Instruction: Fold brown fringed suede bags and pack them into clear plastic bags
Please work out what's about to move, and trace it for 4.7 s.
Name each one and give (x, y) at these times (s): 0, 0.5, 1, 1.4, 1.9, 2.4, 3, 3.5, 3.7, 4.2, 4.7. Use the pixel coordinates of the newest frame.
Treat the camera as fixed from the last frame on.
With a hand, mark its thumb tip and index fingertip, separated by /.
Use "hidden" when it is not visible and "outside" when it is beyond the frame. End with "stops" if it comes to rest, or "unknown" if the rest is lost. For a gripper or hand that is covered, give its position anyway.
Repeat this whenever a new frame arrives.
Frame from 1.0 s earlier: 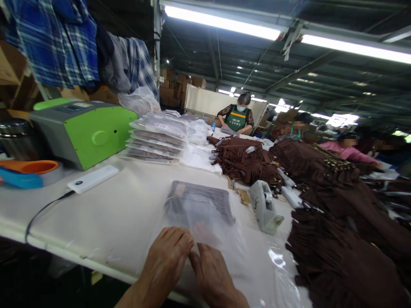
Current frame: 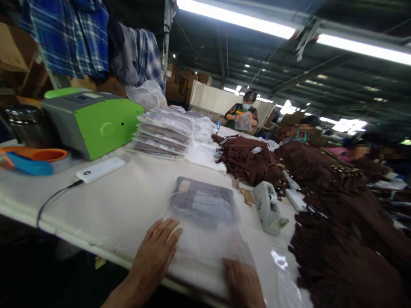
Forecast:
left hand: (171, 241)/(181, 234) (143, 249)/(152, 249) (190, 260)/(195, 232) (172, 274)/(182, 241) (208, 252)/(208, 253) (220, 251)/(223, 251) (235, 258)/(234, 258) (242, 242)/(246, 245) (241, 239)/(245, 243) (234, 281)/(234, 248) (139, 239)/(140, 242)
right hand: (224, 264)/(218, 253) (218, 249)/(211, 242) (208, 240)/(206, 236) (234, 260)/(228, 237) (258, 262)/(248, 243) (253, 263)/(243, 254) (258, 260)/(251, 247) (254, 272)/(248, 269) (257, 274)/(251, 273) (251, 261)/(243, 255) (245, 263)/(238, 257)

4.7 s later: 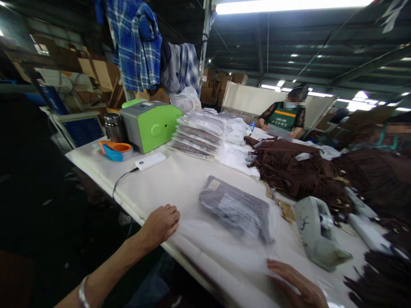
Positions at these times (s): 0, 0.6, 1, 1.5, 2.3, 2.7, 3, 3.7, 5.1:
clear plastic bag with folded suede bag inside: (231, 218) (232, 215) (234, 209) (230, 215) (228, 212) stops
left hand: (175, 221)/(175, 223) (183, 235)/(194, 222) (196, 195)/(196, 202) (194, 193)/(192, 195) (230, 240)/(235, 216) (223, 229)/(233, 215) (224, 229)/(232, 215) (229, 239)/(234, 215) (229, 234)/(228, 210)
right hand: (279, 282)/(269, 271) (281, 274)/(273, 265) (286, 247)/(278, 253) (271, 239)/(271, 247) (272, 240)/(272, 247) (352, 240)/(345, 248) (336, 230)/(334, 237) (320, 254)/(323, 266) (343, 230)/(344, 241)

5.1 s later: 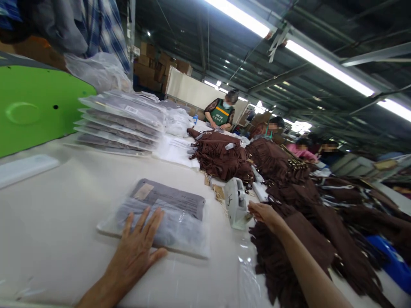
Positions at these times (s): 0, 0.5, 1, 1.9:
right hand: (249, 200)/(250, 208) (252, 211)/(253, 215) (210, 221)/(212, 224) (139, 200)/(137, 182)

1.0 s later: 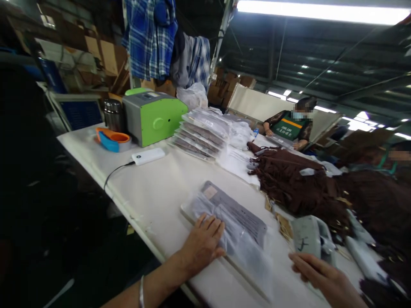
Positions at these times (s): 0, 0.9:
right hand: (281, 255)/(280, 259) (207, 198)/(207, 182)

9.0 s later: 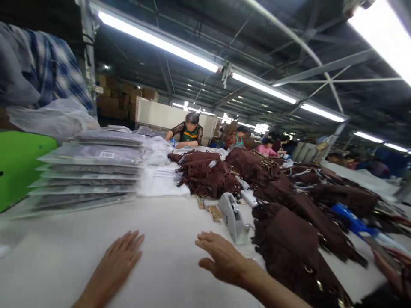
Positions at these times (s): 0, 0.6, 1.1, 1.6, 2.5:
brown fringed suede bag: (204, 164) (204, 164) (197, 162) (211, 136) outside
left hand: (138, 253)/(142, 237) (137, 236)/(139, 237) unknown
right hand: (200, 261)/(195, 240) (203, 164)/(202, 168) (201, 161)/(200, 163) (220, 134)/(217, 133) (158, 274)/(152, 289)

